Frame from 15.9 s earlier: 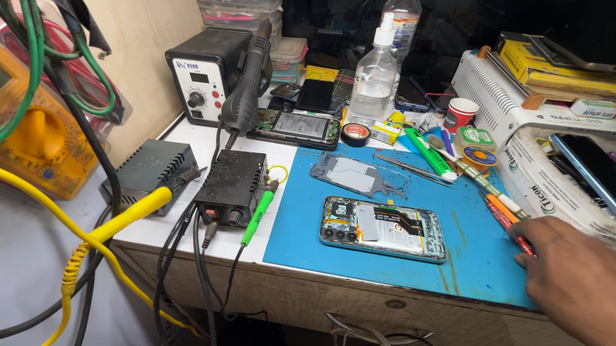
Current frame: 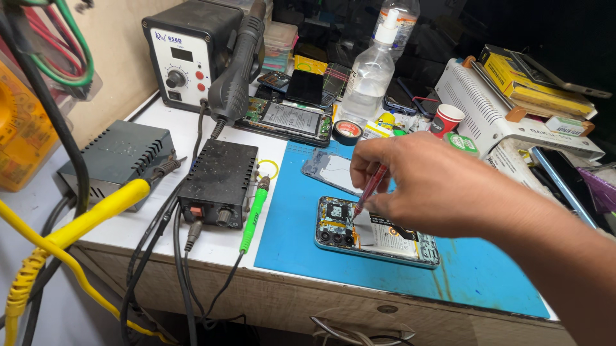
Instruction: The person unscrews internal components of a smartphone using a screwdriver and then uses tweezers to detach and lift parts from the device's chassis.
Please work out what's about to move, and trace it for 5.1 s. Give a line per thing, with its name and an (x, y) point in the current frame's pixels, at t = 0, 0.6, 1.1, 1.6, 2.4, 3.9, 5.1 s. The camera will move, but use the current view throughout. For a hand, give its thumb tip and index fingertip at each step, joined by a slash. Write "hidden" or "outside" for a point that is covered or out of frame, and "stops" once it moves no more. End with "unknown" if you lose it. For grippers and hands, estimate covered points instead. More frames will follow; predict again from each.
red precision screwdriver: (372, 187) (375, 191) (380, 191) (383, 193) (390, 210) (355, 169) (344, 170)
right hand: (362, 199)/(367, 187) (362, 192)/(375, 178) (380, 208)/(370, 180) (374, 199)/(391, 189) (379, 216)/(395, 206) (338, 169)/(360, 150) (333, 171)/(347, 170)

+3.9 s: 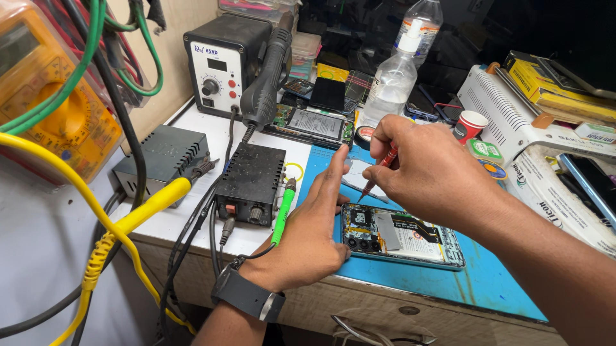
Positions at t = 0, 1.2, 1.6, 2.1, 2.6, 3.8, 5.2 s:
red precision screwdriver: (377, 172) (366, 173) (366, 173) (364, 170) (370, 173) (399, 181) (389, 192)
right hand: (361, 171)/(382, 154) (355, 174)/(369, 173) (377, 168)/(360, 163) (360, 174)/(363, 159) (357, 179)/(374, 164) (384, 182)/(403, 172) (377, 196)/(391, 177)

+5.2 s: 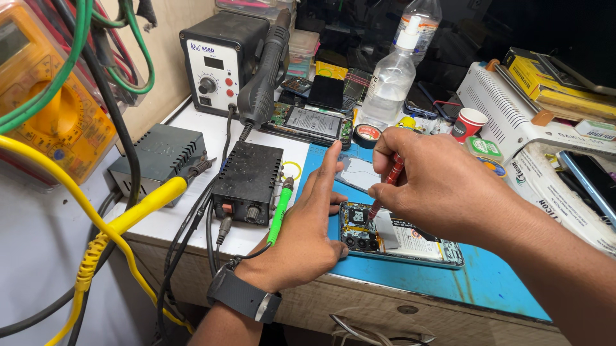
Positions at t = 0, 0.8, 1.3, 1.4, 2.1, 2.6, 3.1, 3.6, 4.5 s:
red precision screwdriver: (385, 190) (394, 196) (449, 223) (455, 235) (447, 238) (435, 266) (418, 272) (413, 279) (403, 279)
left hand: (346, 251)/(336, 141) (340, 246)/(337, 142) (340, 246)/(341, 144) (340, 246)/(342, 145) (351, 245)/(363, 180) (354, 248)/(365, 187) (352, 248)/(365, 192) (352, 246)/(366, 196) (372, 254)/(376, 226)
right hand: (373, 194)/(388, 175) (382, 198)/(400, 184) (444, 230)/(456, 209) (457, 238)/(477, 215) (449, 239)/(466, 221) (441, 280)/(434, 262) (431, 294)/(430, 269) (419, 300)/(422, 276) (411, 304)/(410, 286)

